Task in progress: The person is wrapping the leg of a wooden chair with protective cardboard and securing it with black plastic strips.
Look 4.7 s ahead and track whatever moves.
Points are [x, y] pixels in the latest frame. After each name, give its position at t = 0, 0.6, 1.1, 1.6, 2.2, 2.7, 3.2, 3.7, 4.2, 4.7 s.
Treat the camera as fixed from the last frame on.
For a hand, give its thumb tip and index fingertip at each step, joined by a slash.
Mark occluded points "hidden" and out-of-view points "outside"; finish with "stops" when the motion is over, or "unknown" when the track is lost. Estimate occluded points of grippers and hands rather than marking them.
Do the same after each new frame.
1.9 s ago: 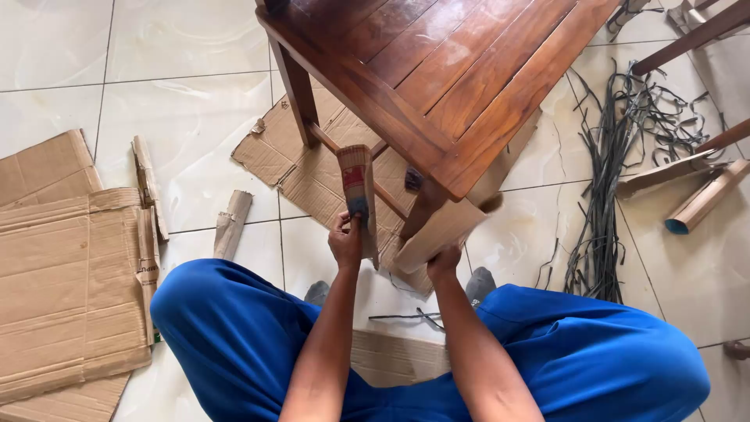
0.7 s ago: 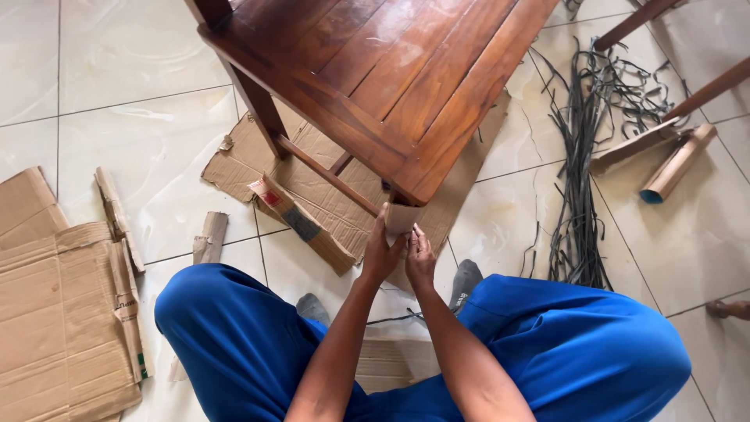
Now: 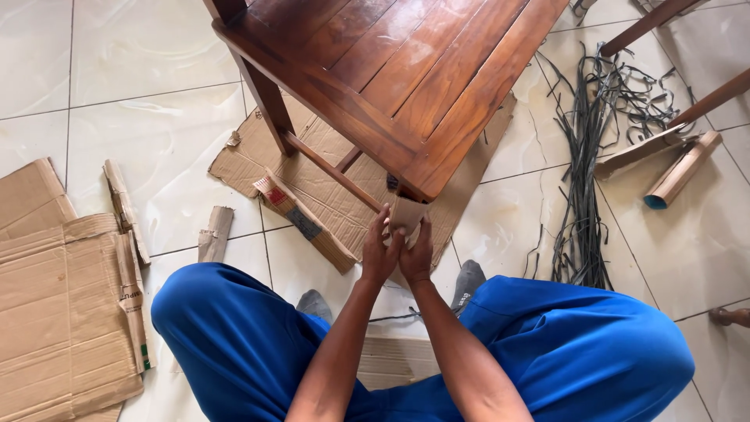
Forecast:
plain cardboard sleeve: [408, 217] [411, 223] [414, 229] [421, 225] stops
tangled bunch of short black plastic strips: [645, 100] [645, 100] [645, 100] [645, 100] [645, 100] [645, 100] [645, 100] [645, 100] [630, 97] [617, 120]
left hand: [404, 231]/[387, 205] [380, 236]/[375, 228] [397, 259]/[395, 262] [454, 268]/[455, 271] [497, 237]/[497, 237] [531, 196]/[525, 183] [541, 198]/[532, 179] [539, 201]/[529, 183] stops
right hand: [399, 231]/[420, 209] [385, 235]/[420, 224] [392, 244]/[434, 222] [495, 215]/[511, 208] [600, 180]/[602, 173] [605, 181]/[611, 173] [593, 135]/[604, 127] [621, 110]/[663, 113] [596, 110]/[629, 114] [612, 137]/[617, 135]

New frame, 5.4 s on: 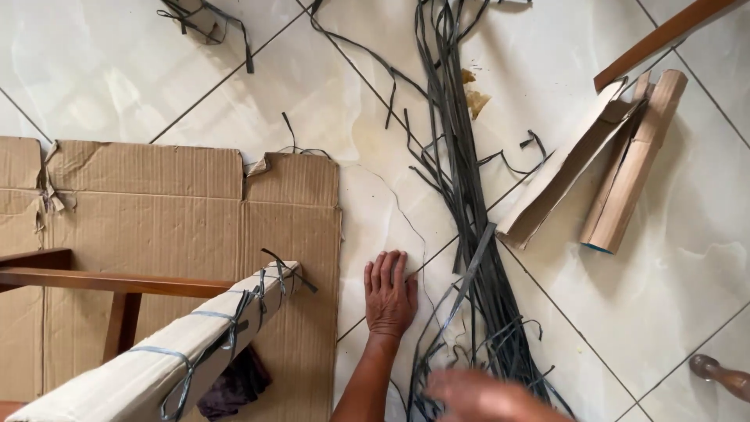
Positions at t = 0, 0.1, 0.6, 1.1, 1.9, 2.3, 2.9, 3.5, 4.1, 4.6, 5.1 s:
long black plastic strip: [369, 53] [369, 53] [356, 82] [405, 269] hidden hidden hidden hidden hidden hidden hidden
left hand: [412, 277]/[401, 252] [411, 278]/[401, 251] [408, 272]/[400, 250] [404, 267]/[397, 244] [375, 333]/[378, 317] outside outside outside outside outside outside
right hand: [442, 420]/[424, 392] [425, 329]/[435, 338] [372, 134]/[371, 117] [436, 331]/[428, 307] outside outside outside outside outside outside outside

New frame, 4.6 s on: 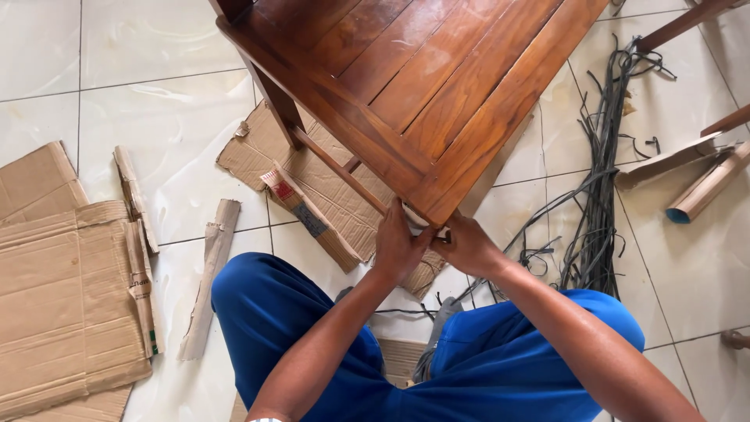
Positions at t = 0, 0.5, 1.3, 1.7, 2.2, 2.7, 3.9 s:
plain cardboard sleeve: [418, 223] [413, 226] [416, 233] [412, 234] [407, 236] [412, 231] [406, 236]
left hand: [441, 222]/[409, 196] [438, 232]/[411, 192] [423, 247]/[409, 191] [395, 233]/[403, 183] [392, 224]/[399, 223] [405, 239]/[410, 242] [413, 254]/[407, 262]
right hand: [433, 244]/[434, 221] [479, 187]/[483, 186] [446, 243]/[435, 218] [427, 250]/[434, 208] [423, 244]/[427, 209] [420, 239]/[429, 208] [432, 239]/[433, 241]

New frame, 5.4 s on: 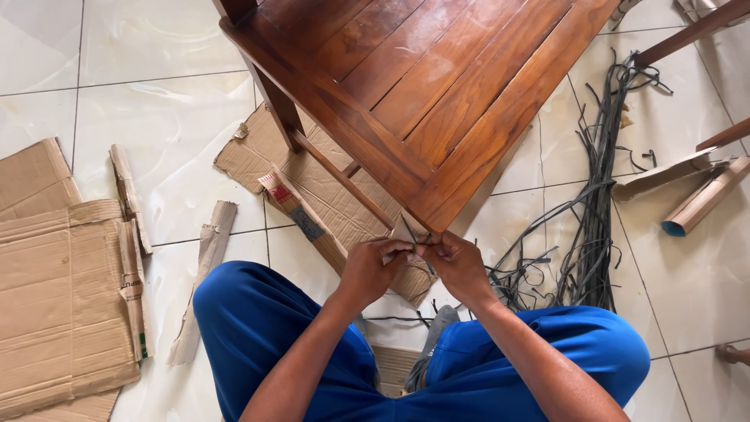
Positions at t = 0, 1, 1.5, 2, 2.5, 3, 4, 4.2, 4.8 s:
left hand: [407, 256]/[415, 249] [406, 256]/[406, 251] [386, 223]/[406, 235] [413, 241]/[412, 241] [418, 253]/[415, 244] [413, 253]/[414, 248] [402, 240]/[418, 236] [403, 243]/[420, 242] [398, 237]/[414, 237]
right hand: [418, 250]/[418, 245] [430, 251]/[419, 245] [425, 246]/[420, 247] [428, 248]/[423, 245] [429, 246]/[418, 240] [433, 255]/[420, 250] [446, 241]/[446, 242] [442, 250]/[436, 247] [450, 241]/[443, 239]

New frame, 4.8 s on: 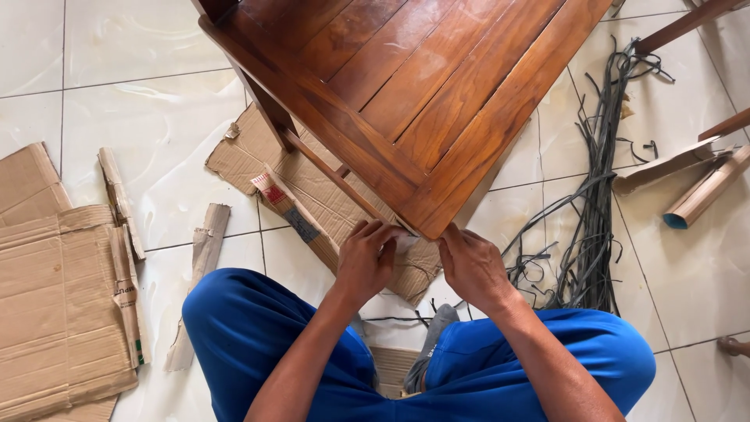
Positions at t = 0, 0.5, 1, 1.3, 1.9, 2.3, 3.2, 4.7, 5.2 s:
left hand: [392, 237]/[408, 236] [392, 245]/[402, 244] [397, 251]/[400, 252] [402, 243]/[404, 243] [404, 241]/[416, 235] [407, 234]/[414, 232] [407, 237]/[411, 237] [404, 243]/[407, 237] [399, 229]/[402, 228]
right hand: [444, 239]/[437, 238] [437, 251]/[430, 245] [417, 245]/[410, 235] [416, 243]/[407, 235] [422, 244]/[414, 242] [421, 241]/[418, 237] [418, 242]/[423, 242] [416, 250]/[413, 240] [420, 247]/[418, 244]

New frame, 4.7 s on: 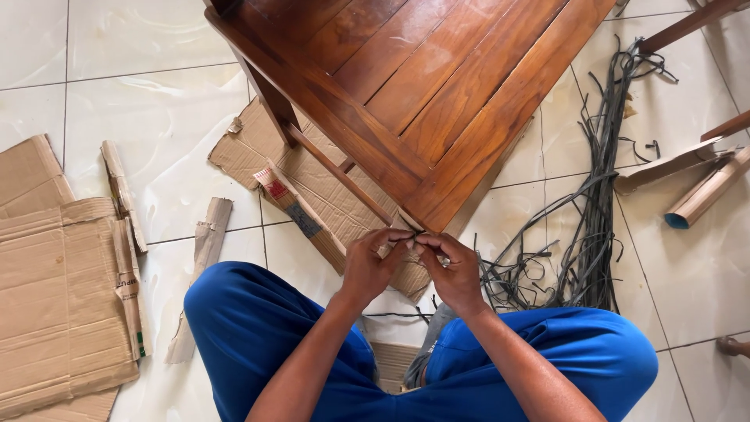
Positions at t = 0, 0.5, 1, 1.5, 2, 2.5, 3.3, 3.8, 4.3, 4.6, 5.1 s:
short black plastic strip: [414, 234] [416, 235] [418, 238] [415, 238] [413, 238] [416, 231] [414, 216] stops
short black plastic strip: hidden hidden hidden hidden hidden hidden [455, 246] [452, 256] [443, 246] [439, 240] [416, 246]
left hand: [408, 242]/[411, 236] [403, 229]/[406, 227] [406, 228]/[406, 224] [417, 240]/[417, 246] [418, 239]/[415, 247] [412, 241]/[411, 239] [407, 280]/[405, 275] [407, 285]/[406, 283] [412, 276]/[410, 275] [442, 260]/[433, 251] [416, 239]/[413, 245]
right hand: [419, 249]/[417, 239] [424, 246]/[421, 243] [422, 255]/[422, 258] [418, 257]/[418, 263] [415, 257]/[416, 263] [418, 267]/[418, 265] [463, 245]/[463, 240] [458, 263]/[456, 253] [443, 248]/[443, 246] [437, 237]/[439, 236] [427, 241]/[424, 250]

